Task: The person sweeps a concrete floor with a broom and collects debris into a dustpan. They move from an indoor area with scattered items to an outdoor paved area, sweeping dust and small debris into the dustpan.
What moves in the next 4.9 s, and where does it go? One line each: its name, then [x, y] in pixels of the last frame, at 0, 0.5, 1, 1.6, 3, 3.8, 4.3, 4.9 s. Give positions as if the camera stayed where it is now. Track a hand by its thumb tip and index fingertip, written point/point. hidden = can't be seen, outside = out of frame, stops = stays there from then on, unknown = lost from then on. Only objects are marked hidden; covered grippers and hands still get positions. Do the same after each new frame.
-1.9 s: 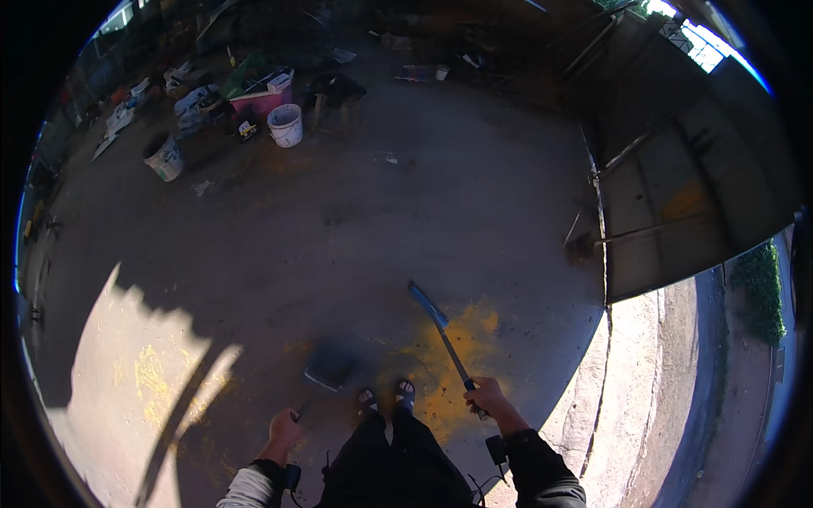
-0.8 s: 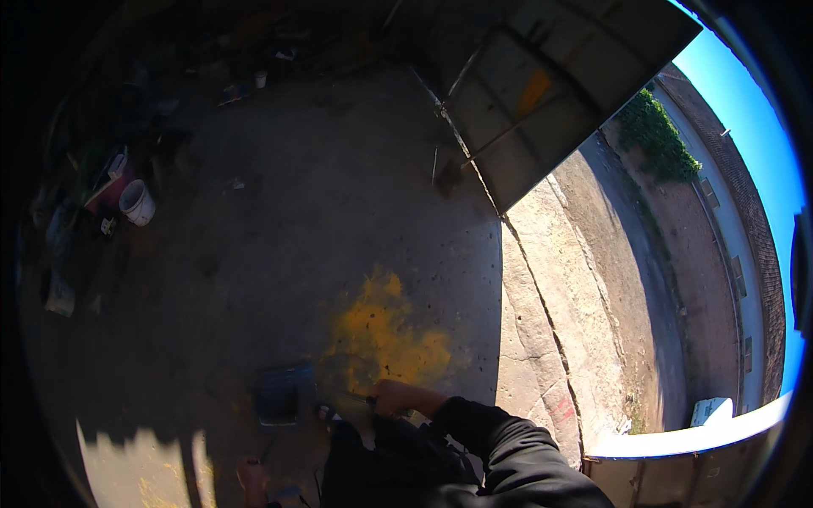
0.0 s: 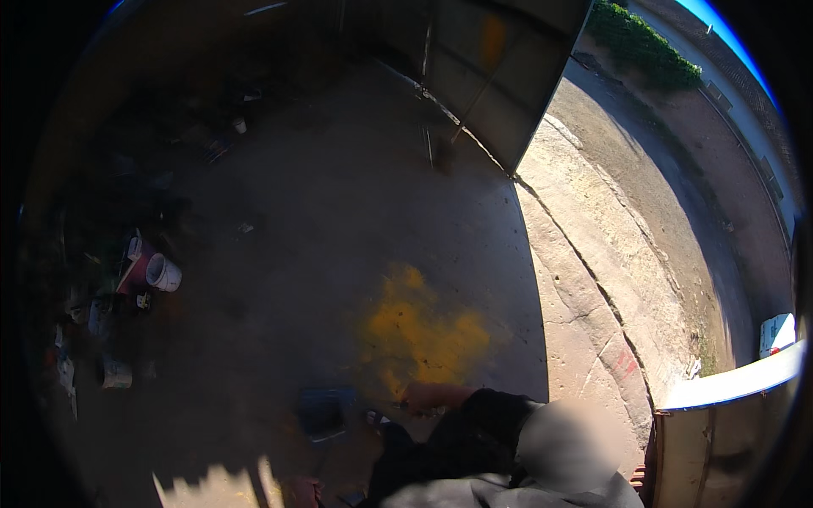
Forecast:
blue long-handled broom: [330, 396] [459, 291] [554, 304] [603, 332] [650, 348] [707, 351] [710, 352] [702, 347]
long-handled dustpan: [321, 418] [359, 331] [460, 292] [527, 286] [650, 263] [690, 280] [700, 295] [710, 310]
left hand: [318, 483]/[314, 482] [365, 465]/[359, 466] [403, 386]/[398, 385] [452, 321]/[449, 316] [627, 242]/[626, 239] [680, 242]/[679, 241] [693, 256]/[692, 254] [707, 269]/[706, 267]
right hand: [410, 418]/[408, 413] [528, 389]/[528, 391] [559, 404]/[558, 406] [586, 411]/[584, 414] [649, 375]/[648, 377] [695, 342]/[694, 342] [701, 333]/[699, 333] [695, 325]/[695, 326]

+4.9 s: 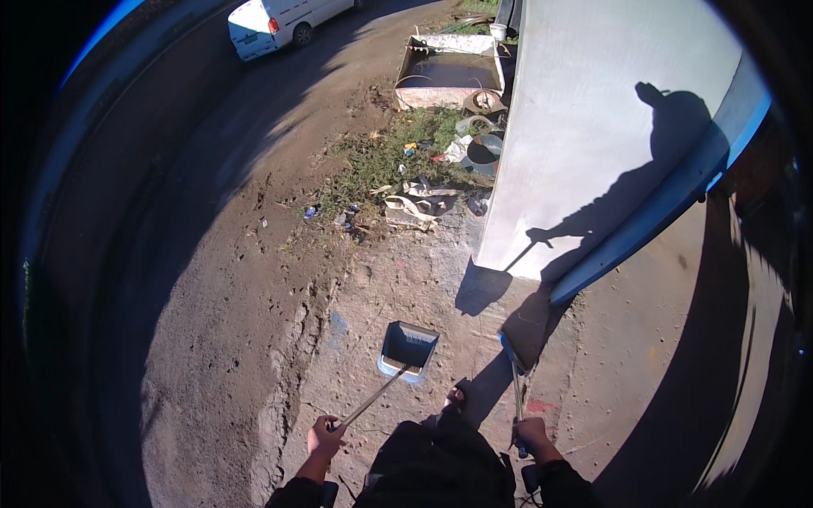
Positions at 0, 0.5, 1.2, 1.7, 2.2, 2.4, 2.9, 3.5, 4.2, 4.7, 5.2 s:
blue long-handled broom: [511, 351] [511, 356] [489, 371] [505, 316] [481, 311] [401, 300] [448, 281] [399, 272] [376, 256] [405, 303] [357, 301]
long-handled dustpan: [408, 351] [383, 263] [317, 167] [336, 267] [318, 390] [312, 400] [308, 368] [307, 341] [304, 342] [315, 346] [321, 361]
left hand: [346, 428]/[336, 422] [294, 322]/[300, 328] [295, 287]/[297, 287] [280, 310]/[279, 316] [274, 417]/[271, 420] [270, 435]/[266, 437] [268, 420]/[262, 419] [265, 412]/[261, 408] [269, 397]/[263, 391] [270, 394]/[267, 387] [268, 367]/[269, 365]
right hand: [513, 428]/[516, 428] [495, 451]/[499, 449] [462, 457]/[464, 459] [481, 417]/[481, 419] [451, 366]/[453, 366] [388, 364]/[388, 363] [448, 389]/[465, 378] [365, 325]/[369, 324] [382, 368]/[401, 356] [372, 367]/[377, 368] [350, 424]/[353, 415]

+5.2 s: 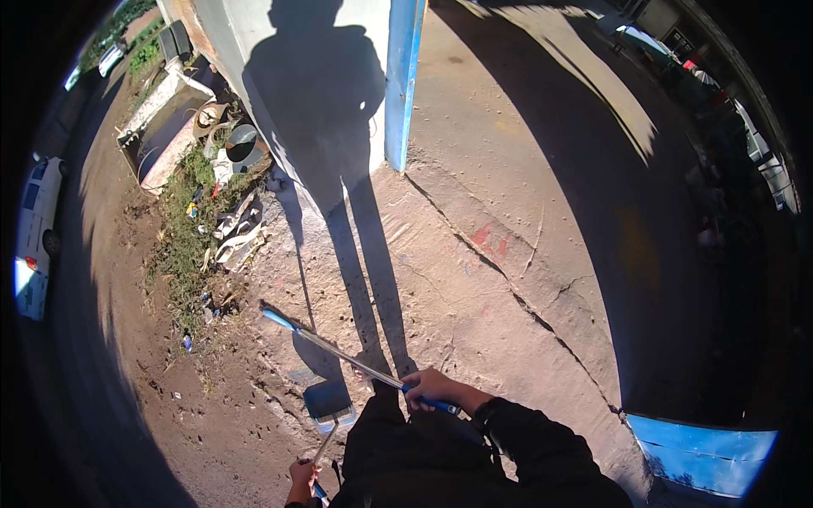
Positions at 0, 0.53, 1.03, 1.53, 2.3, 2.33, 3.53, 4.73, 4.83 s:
blue long-handled broom: [282, 319] [506, 290] [477, 261] [436, 261] [287, 473] [287, 472] [290, 415] [443, 309] [424, 355]
long-handled dustpan: [329, 405] [368, 335] [387, 220] [366, 234] [350, 260] [350, 259] [331, 250] [345, 265] [347, 268]
left hand: [314, 463]/[312, 461] [300, 363]/[300, 362] [308, 231]/[307, 227] [283, 201]/[284, 200] [289, 204]/[293, 202] [288, 203]/[293, 201] [272, 195]/[279, 192] [262, 201]/[265, 198] [267, 199]/[271, 195]
right hand: [408, 397]/[400, 391] [476, 422]/[474, 424] [408, 348]/[403, 356] [352, 298]/[362, 294] [225, 428]/[226, 430] [224, 427]/[224, 429] [224, 383]/[228, 388] [350, 335]/[358, 334] [318, 378]/[328, 379]

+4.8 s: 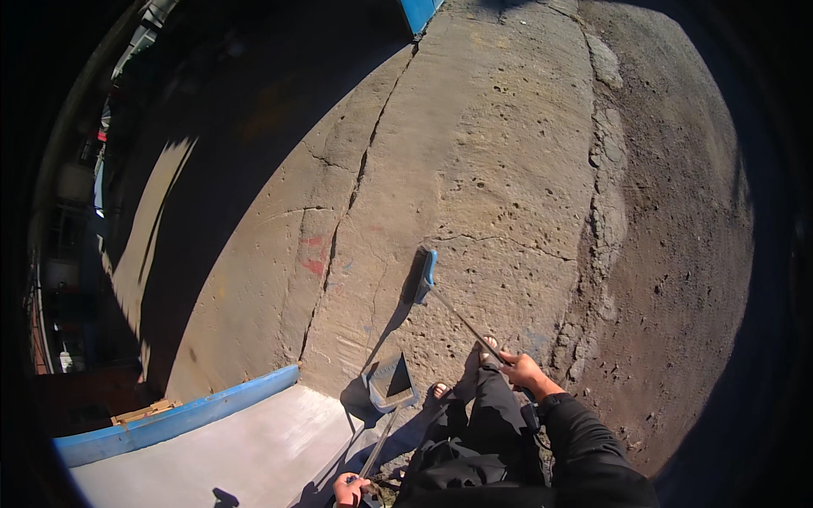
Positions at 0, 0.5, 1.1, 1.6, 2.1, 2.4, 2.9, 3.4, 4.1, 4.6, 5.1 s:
blue long-handled broom: [427, 276] [658, 307] [465, 283] [597, 236] [338, 221] [352, 234] [596, 228] [474, 180] [580, 243] [641, 229] [355, 144]
long-handled dustpan: [390, 384] [386, 345] [381, 333] [377, 332] [381, 330] [383, 335] [395, 311] [406, 293] [411, 293] [403, 254] [379, 265]
left hand: [360, 481]/[356, 479] [348, 435]/[344, 433] [339, 418]/[336, 414] [337, 421]/[335, 416] [344, 427]/[342, 423] [338, 440]/[336, 439] [338, 402]/[331, 396] [342, 392]/[334, 385] [332, 360]/[327, 351] [332, 342]/[327, 335] [322, 351]/[318, 348]
right hand: [501, 368]/[500, 355] [620, 365]/[621, 369] [539, 387]/[541, 368] [522, 327]/[532, 329] [411, 315]/[409, 303] [410, 303]/[401, 298] [600, 311]/[603, 312] [527, 284]/[527, 276] [596, 325]/[597, 325] [582, 290]/[582, 297] [419, 226]/[422, 226]

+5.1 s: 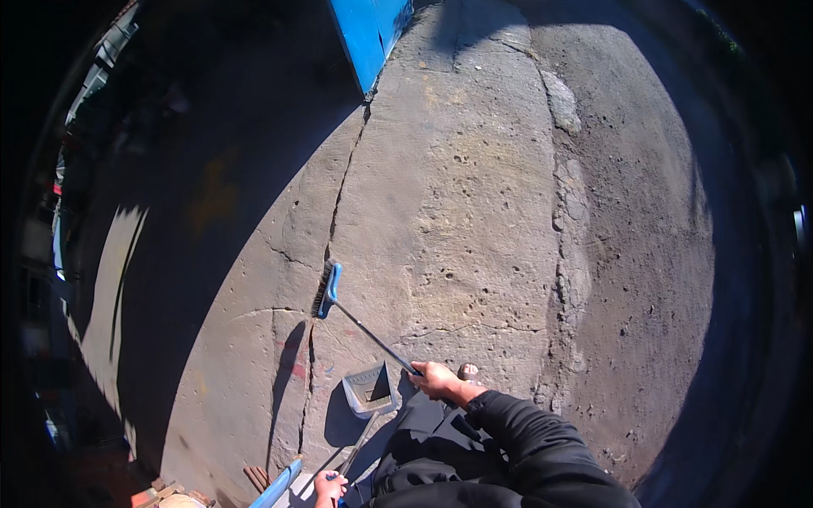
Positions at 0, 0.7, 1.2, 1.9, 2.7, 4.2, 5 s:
blue long-handled broom: [330, 291] [490, 314] [622, 378] [380, 279] [478, 246] [576, 219] [561, 263]
long-handled dustpan: [371, 391] [380, 402] [424, 354] [389, 372] [360, 374] [424, 285] [421, 310]
left hand: [341, 477]/[337, 475] [328, 472]/[322, 467] [342, 441]/[336, 436] [352, 456]/[344, 453] [347, 451]/[343, 449] [361, 372]/[355, 368] [352, 354]/[346, 351]
right hand: [412, 379]/[412, 371] [527, 413]/[525, 403] [579, 425]/[580, 422] [462, 377]/[453, 358] [523, 329]/[524, 321] [596, 305]/[596, 301] [590, 345]/[590, 340]

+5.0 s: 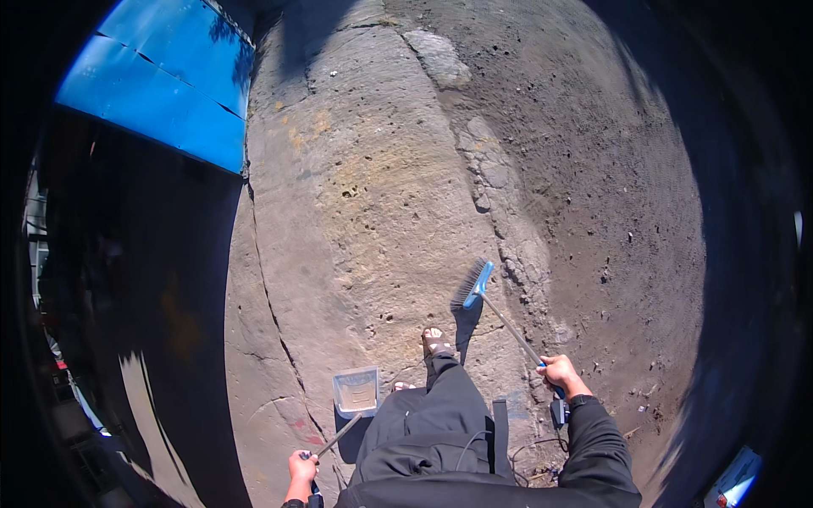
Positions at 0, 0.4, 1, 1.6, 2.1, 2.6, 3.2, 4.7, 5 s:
blue long-handled broom: [478, 286] [548, 266] [496, 310] [567, 258] [516, 318] [505, 209] [227, 320] [253, 274] [242, 292]
long-handled dustpan: [357, 392] [348, 356] [349, 350] [331, 355] [339, 373] [308, 364] [308, 366] [319, 357] [321, 359]
left hand: [315, 457]/[311, 455] [312, 445]/[308, 443] [302, 426]/[297, 423] [305, 432]/[299, 430] [311, 437]/[306, 436] [307, 430]/[303, 432] [320, 448]/[316, 449] [332, 446]/[327, 446] [334, 457]/[329, 456]
right hand: [536, 369]/[538, 356] [542, 364]/[550, 360] [547, 401]/[551, 387] [564, 369]/[567, 364] [558, 372]/[560, 371] [496, 320]/[499, 324] [300, 330]/[300, 323] [344, 281]/[346, 276] [308, 290]/[325, 294]

